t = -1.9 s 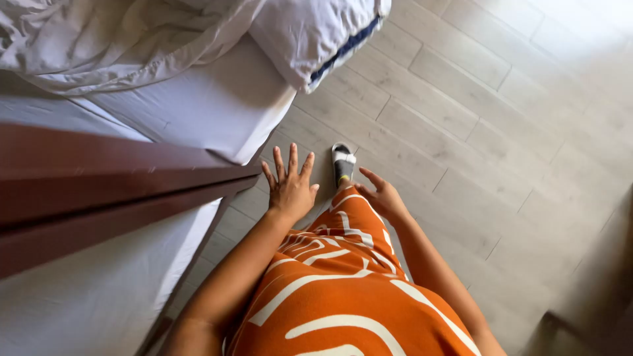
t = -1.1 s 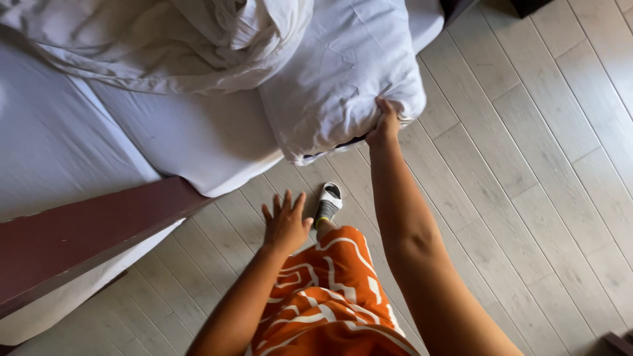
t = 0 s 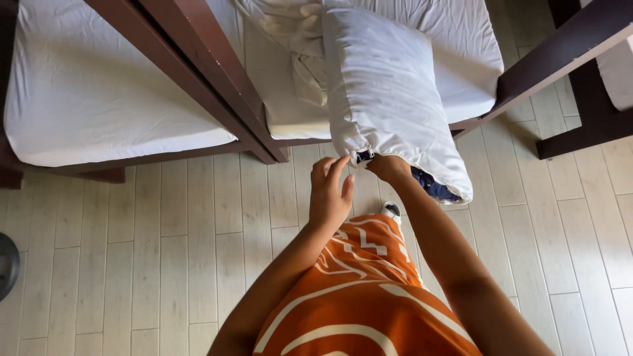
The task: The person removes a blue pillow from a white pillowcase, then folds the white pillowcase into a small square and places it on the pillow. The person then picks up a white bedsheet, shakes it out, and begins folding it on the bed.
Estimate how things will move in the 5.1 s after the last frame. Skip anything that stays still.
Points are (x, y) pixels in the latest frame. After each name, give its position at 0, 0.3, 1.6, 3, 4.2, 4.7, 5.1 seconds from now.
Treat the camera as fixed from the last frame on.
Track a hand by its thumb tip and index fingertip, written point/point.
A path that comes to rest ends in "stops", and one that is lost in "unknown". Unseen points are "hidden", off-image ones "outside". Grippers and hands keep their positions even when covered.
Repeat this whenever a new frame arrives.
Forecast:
navy blue pillow with stars: (423, 180) (444, 180) (445, 96) (491, 116) (427, 122) (444, 130) (443, 138)
white pillowcase: (388, 99) (406, 91) (427, 42) (424, 57) (416, 60) (417, 58) (420, 57)
left hand: (353, 176)/(347, 156) (388, 145)/(387, 133) (378, 62)/(369, 65) (445, 108)/(464, 70) (351, 77)/(347, 78) (435, 76)/(427, 76) (416, 74)/(415, 86)
right hand: (364, 160)/(366, 141) (376, 171)/(386, 144) (444, 138)/(443, 131) (449, 121)/(445, 122) (444, 133)/(434, 132) (427, 152)/(424, 158) (505, 154)/(510, 170)

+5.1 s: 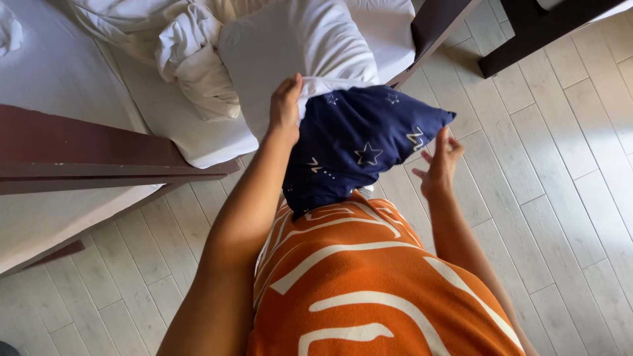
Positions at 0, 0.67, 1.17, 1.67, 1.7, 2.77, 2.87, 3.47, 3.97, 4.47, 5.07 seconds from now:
navy blue pillow with stars: (354, 136) (367, 130) (365, 150) (356, 141) (357, 143) (344, 169) (335, 160) (335, 154) (351, 112) (382, 173) (395, 159)
white pillowcase: (297, 54) (308, 64) (280, 87) (286, 72) (287, 72) (315, 81) (311, 82) (270, 56) (236, 40) (275, 119) (329, 72)
left hand: (302, 74)/(306, 86) (295, 150)/(312, 152) (300, 153)/(306, 154) (290, 86)/(280, 83) (305, 91)/(295, 85) (280, 104)/(279, 111) (303, 103)/(299, 102) (342, 71)/(330, 42) (273, 1)/(277, 14) (303, 162)/(313, 165) (349, 126)/(337, 100)
right hand: (423, 131)/(436, 139) (369, 158)/(378, 143) (336, 190)/(339, 174) (341, 196)/(332, 183) (340, 197)/(331, 184) (360, 167)/(378, 152) (357, 168)/(374, 151) (335, 200)/(348, 186) (344, 180)/(346, 175) (416, 85)/(419, 101) (397, 131)/(396, 126)

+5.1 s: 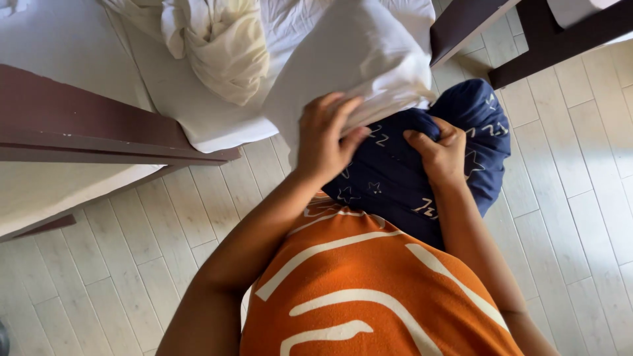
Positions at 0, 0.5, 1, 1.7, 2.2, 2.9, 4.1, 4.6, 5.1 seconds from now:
navy blue pillow with stars: (405, 163) (399, 152) (396, 128) (385, 173) (416, 169) (437, 162) (369, 156) (421, 162) (428, 160)
white pillowcase: (351, 69) (326, 47) (255, 35) (313, 61) (329, 78) (272, 83) (302, 58) (321, 76) (302, 75)
left hand: (365, 126)/(356, 98) (359, 60)/(360, 32) (297, 5)/(292, 18) (293, 91)/(306, 100) (369, 113)/(357, 92) (375, 84)/(364, 71) (295, 75)/(282, 83) (346, 116)/(340, 110) (375, 94)/(372, 63)
right hand: (410, 135)/(409, 131) (385, 175)/(397, 173) (376, 197)/(386, 189) (418, 100)/(400, 116) (389, 127)/(427, 104) (352, 164)/(379, 147) (398, 106)/(386, 111) (369, 129)/(393, 135) (354, 149)/(382, 156)

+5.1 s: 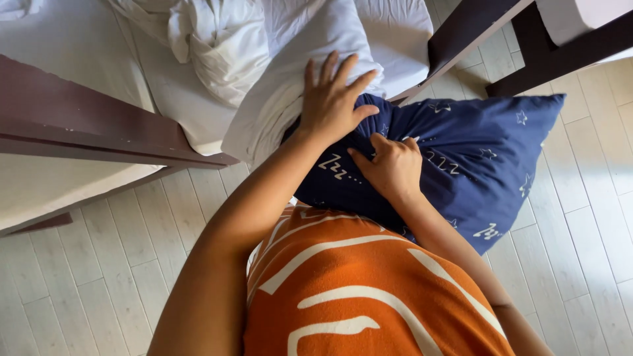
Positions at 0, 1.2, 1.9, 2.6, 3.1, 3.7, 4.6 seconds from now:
navy blue pillow with stars: (420, 163) (399, 141) (368, 94) (335, 43) stops
white pillowcase: (302, 79) (251, 80) (221, 114) (283, 127) (303, 134) (312, 129) (337, 130)
left hand: (372, 100)/(369, 69) (211, 31)/(227, 35) (197, 115)/(195, 65) (278, 133)/(275, 94) (284, 124)/(262, 114) (296, 86)/(293, 88) (301, 119)/(295, 121)
right hand: (350, 153)/(377, 160) (387, 138)/(403, 128) unknown

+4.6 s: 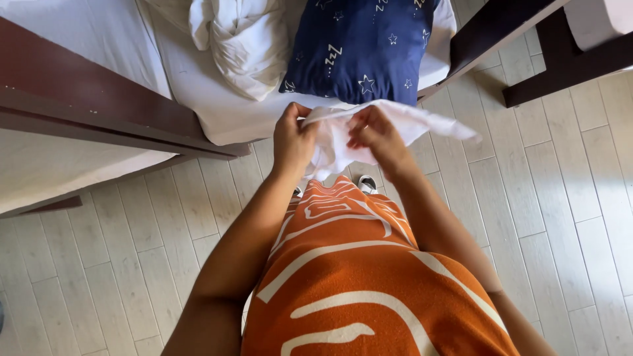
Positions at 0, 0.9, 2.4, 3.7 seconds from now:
white pillowcase: (356, 131) (339, 143) (341, 124) (421, 130)
left hand: (320, 118)/(313, 119) (336, 127)/(329, 118) (340, 89)/(336, 91) (296, 139)/(295, 145)
right hand: (356, 124)/(354, 122) (367, 122)/(349, 120) (347, 130)/(362, 83) (556, 77)/(542, 89)

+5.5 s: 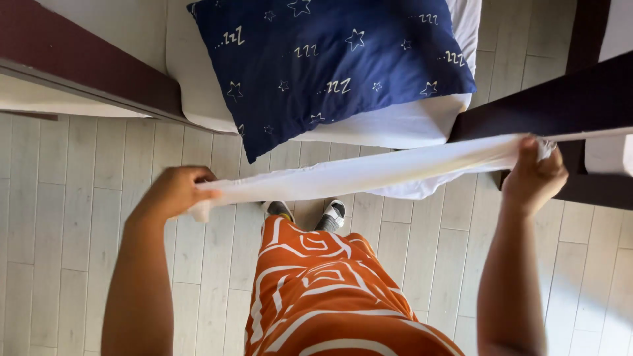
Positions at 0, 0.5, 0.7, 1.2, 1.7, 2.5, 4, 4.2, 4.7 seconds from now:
white pillowcase: (371, 173) (334, 105) (337, 88) (344, 50) (333, 74) (335, 67) (334, 80) (336, 80) (330, 70)
left hand: (221, 200)/(217, 183) (129, 133)/(133, 131) unknown

